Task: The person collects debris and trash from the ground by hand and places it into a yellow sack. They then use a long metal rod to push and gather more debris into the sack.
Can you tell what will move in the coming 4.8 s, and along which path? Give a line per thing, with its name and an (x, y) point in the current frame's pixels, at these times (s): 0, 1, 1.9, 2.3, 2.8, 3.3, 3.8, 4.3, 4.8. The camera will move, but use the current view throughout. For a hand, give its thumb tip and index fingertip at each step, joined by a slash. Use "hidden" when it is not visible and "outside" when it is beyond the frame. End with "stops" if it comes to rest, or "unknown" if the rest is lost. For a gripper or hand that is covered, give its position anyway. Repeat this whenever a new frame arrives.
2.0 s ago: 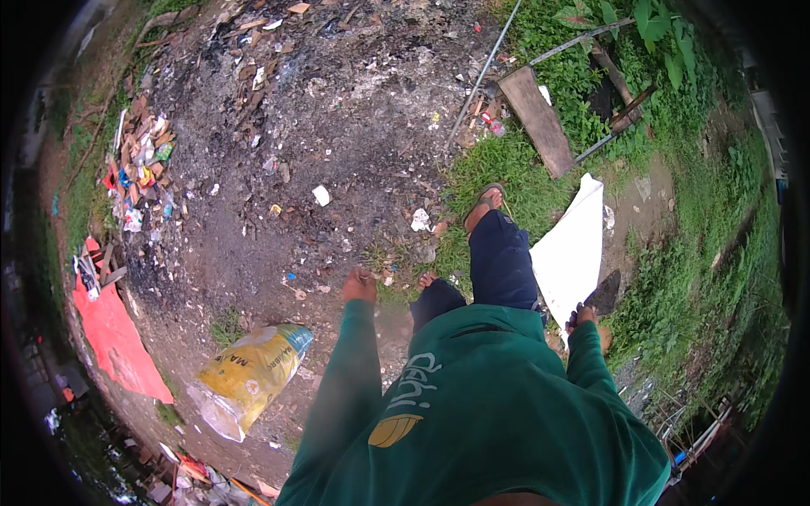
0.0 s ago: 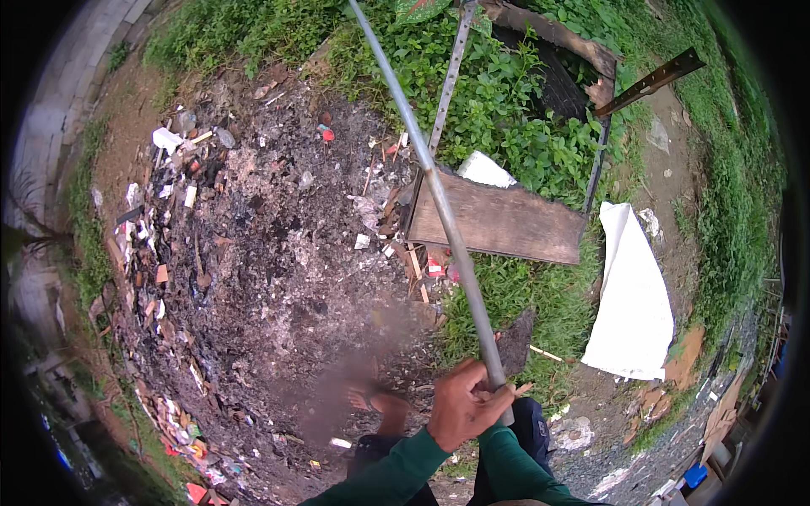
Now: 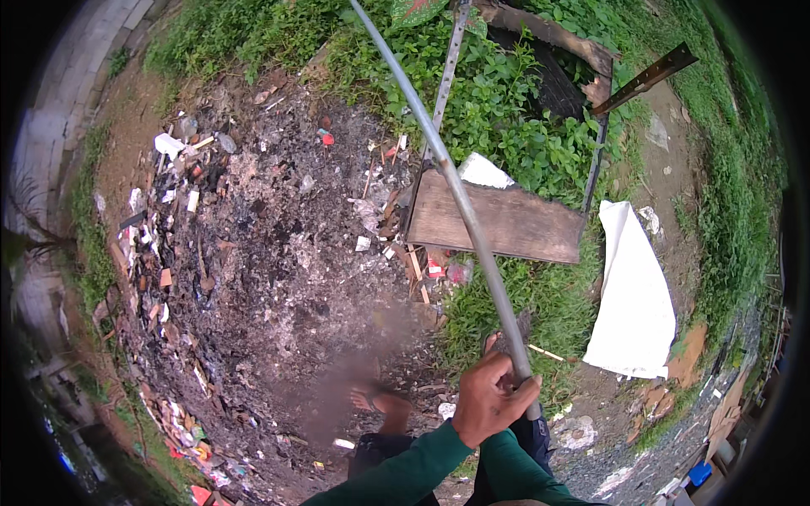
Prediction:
long metal pole rake with wooden crossbar: (443, 158) (500, 198) (457, 278) (461, 267) (441, 232) (427, 210) (432, 214) (439, 220) (443, 207)
pointed metal trowel: (516, 336) (465, 345) (446, 334) (335, 352) (417, 248) (426, 247) (374, 266) (319, 320) (349, 298)
red and white flattened carton: (435, 267) (435, 267) (435, 267) (435, 267) (402, 247) (261, 316) stops
clear square plastic piece: hidden hidden hidden hidden hidden (415, 196) (363, 240) (322, 261) (312, 275)
thin wooden stick: (418, 273) (418, 273) (418, 273) (418, 273) (418, 273) (418, 273) (340, 312) (347, 332) (347, 332)
left hand: (531, 379)/(516, 379) (599, 332)/(588, 326) (543, 358)/(547, 314) (541, 357)/(533, 315) (517, 289)/(525, 270) (512, 293)/(515, 266) (507, 295)/(513, 266) (511, 293)/(507, 262) (505, 297)/(487, 272)
right hand: (475, 374)/(479, 378) (447, 384)/(451, 386) (412, 359)/(419, 366) (360, 380)/(371, 373) (394, 288)/(406, 282) (413, 260)/(426, 259) (380, 308)/(391, 300) (348, 353)/(357, 339) (365, 339)/(376, 330)

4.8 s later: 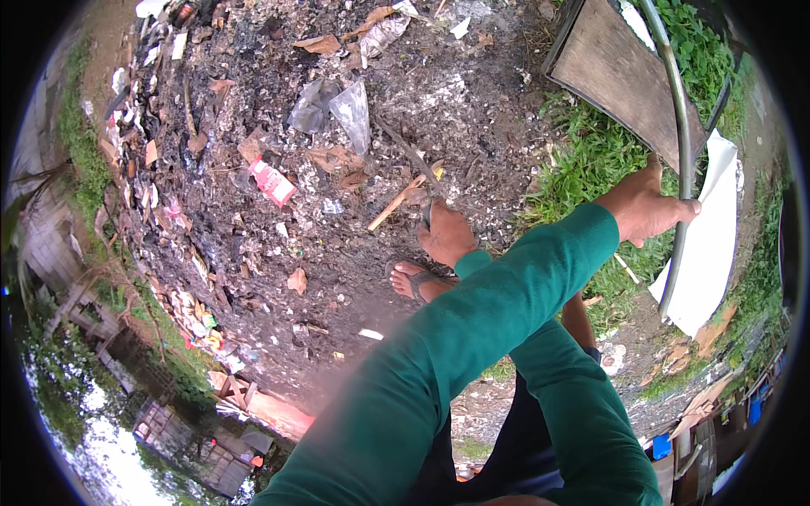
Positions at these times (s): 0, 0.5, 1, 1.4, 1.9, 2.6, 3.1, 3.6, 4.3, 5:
long metal pole rake with wooden crossbar: (664, 44) outside stops
pointed metal trowel: (408, 152) (464, 20) (259, 234) (503, 111) (314, 234) (393, 202) (508, 257) (511, 258) (501, 265) (495, 266)
red and white flattened carton: (272, 182) (272, 182) (221, 216) stops
clear square plastic piece: (352, 115) (377, 239) stops
left hand: (684, 215)/(642, 162) (394, 281)/(392, 271) (403, 292)/(400, 289) (387, 289)/(380, 288) (306, 283)/(298, 280) (334, 273)/(323, 269) (295, 181)/(291, 165) (312, 258)/(309, 254) (323, 304)/(317, 293) (369, 307)/(358, 291)
right hand: (427, 214)/(442, 202) (453, 73)/(473, 68) (295, 278)/(302, 255) (479, 145)/(488, 157) (368, 265)/(381, 250) (428, 243)/(448, 239) (509, 303)/(523, 304) (509, 293)/(518, 286) (509, 296)/(515, 299) (502, 301)/(508, 308)

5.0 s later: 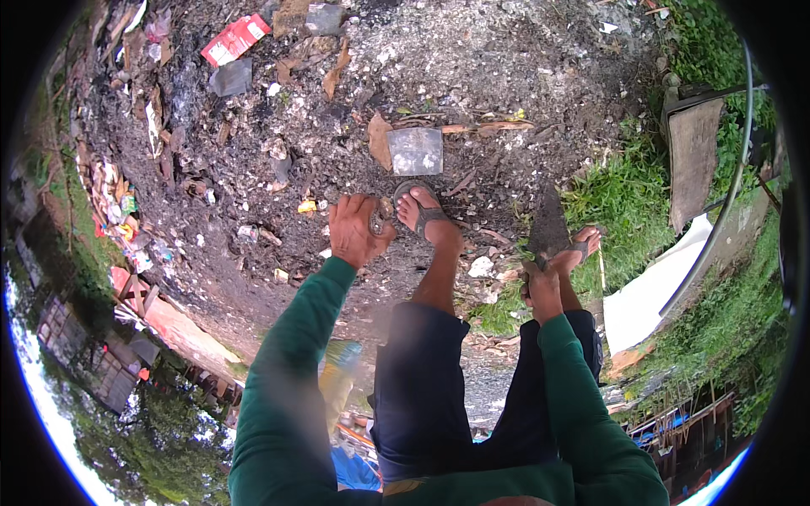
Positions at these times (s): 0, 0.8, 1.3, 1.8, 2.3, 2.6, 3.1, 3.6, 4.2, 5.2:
long metal pole rake with wooden crossbar: (748, 133) (748, 133) (748, 133) (748, 133) (748, 133) (748, 133) (748, 161) hidden hidden hidden
pointed metal trowel: (548, 228) (574, 209) (540, 162) (318, 195) (581, 183) (607, 214) (629, 194) stops
clear square plastic piece: (415, 151) (415, 151) (415, 151) (360, 204) (371, 198) stops
thin wooden stick: (487, 126) (487, 126) (487, 126) (287, 195) (321, 220) stops
left hand: (383, 225)/(374, 202) (465, 316)/(399, 294) (419, 280)/(397, 268) (330, 306)/(342, 294) (378, 281)/(388, 286) (411, 284)/(417, 285) (520, 279)/(514, 278) (654, 409)/(651, 362) outside unknown
right hand: (525, 262)/(529, 271) (547, 246)/(550, 240) (509, 196)/(511, 203) (320, 242)/(337, 233) (550, 219)/(553, 231) (599, 226)/(589, 237) (642, 296)/(654, 292) (710, 320)/(691, 328) unknown

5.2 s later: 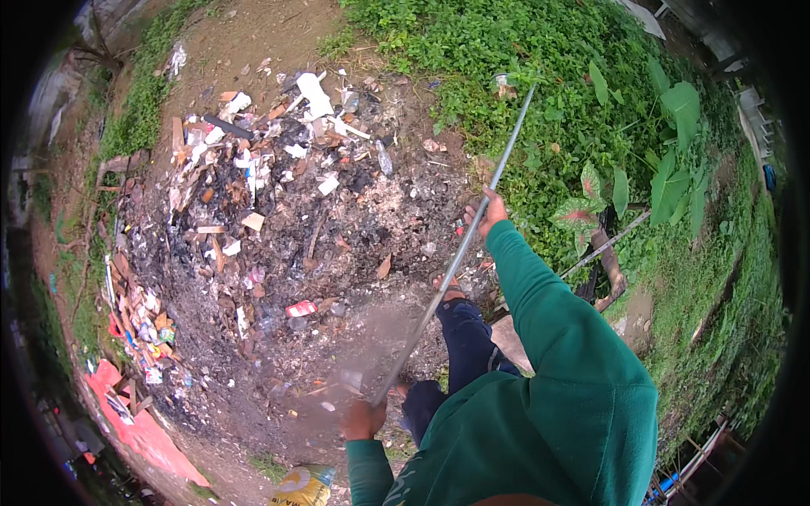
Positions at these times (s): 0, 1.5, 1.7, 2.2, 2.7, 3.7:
long metal pole rake with wooden crossbar: (470, 234) outside outside (282, 498) (294, 456) (231, 491)
left hand: (385, 402)/(369, 409) outside unknown
right hand: (483, 190)/(477, 201) (315, 408)/(316, 423) (301, 440)/(303, 446) (274, 433)/(277, 436) (283, 366)/(286, 360) (267, 452)/(270, 450)

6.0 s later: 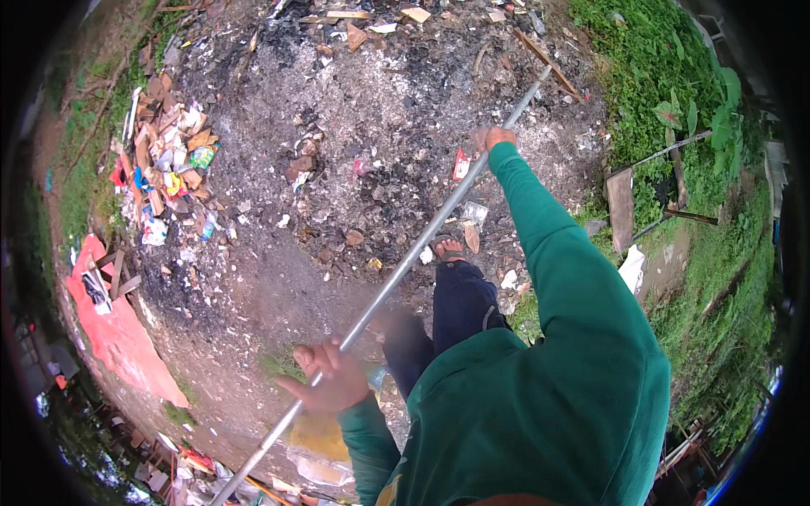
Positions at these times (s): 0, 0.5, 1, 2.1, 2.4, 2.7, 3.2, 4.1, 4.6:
long metal pole rake with wooden crossbar: (440, 218) (395, 249) (317, 336) (419, 308) (417, 312) (359, 334) (288, 384) (321, 372) (293, 346)
red and white flattened carton: (462, 164) (448, 184) (429, 209) hidden hidden hidden hidden hidden hidden
left hand: (279, 379)/(306, 361) (237, 386)/(254, 383) (187, 463)/(199, 458) (273, 432)/(287, 421) (258, 420)/(285, 403) (203, 451)/(218, 441) outside/(205, 498) outside/(291, 502) (283, 491)/(282, 481)
right hand: (484, 134)/(481, 142) (447, 177)/(450, 172) (368, 266)/(377, 260) (464, 232)/(469, 233) (485, 230)/(490, 226) (428, 249)/(431, 243) (300, 350)/(307, 354) (317, 353)/(329, 353) (299, 275)/(314, 273)

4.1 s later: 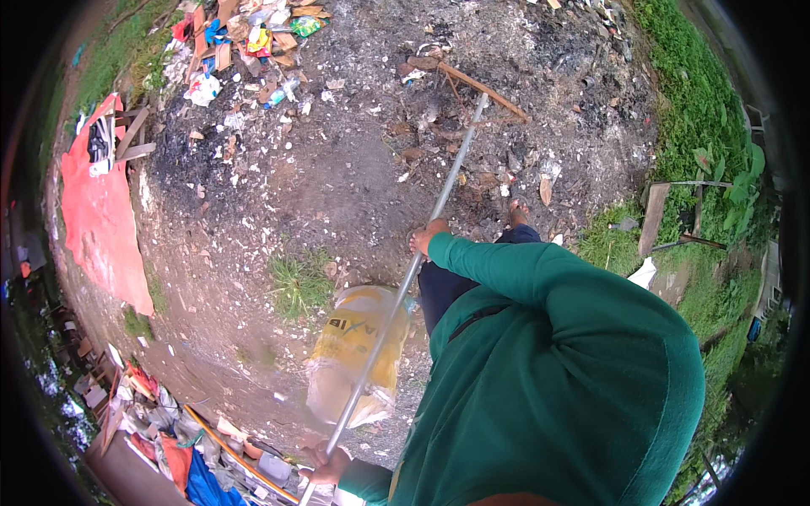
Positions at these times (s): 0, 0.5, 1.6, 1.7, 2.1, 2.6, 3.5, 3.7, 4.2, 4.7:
long metal pole rake with wooden crossbar: (420, 253) (454, 181) (461, 214) (442, 210) (403, 175) (475, 222) (440, 177) (466, 186) (535, 216) (536, 271)
left hand: (294, 469)/(299, 447) (326, 420)/(333, 402) (366, 468)/(371, 456) (367, 452)/(374, 436) (390, 445)/(403, 443) outside (484, 435)/(491, 422) (513, 442)/(524, 432) (574, 440)/(584, 435) (570, 446)/(569, 443)
right hand: (412, 234)/(424, 238) (458, 126)/(468, 133) (444, 219)/(456, 215) (434, 176)/(447, 175) (390, 86)/(397, 83) (454, 191)/(458, 190) (415, 116)/(420, 114) (432, 123)/(436, 121) (480, 141)/(480, 135) (497, 215)/(498, 211)

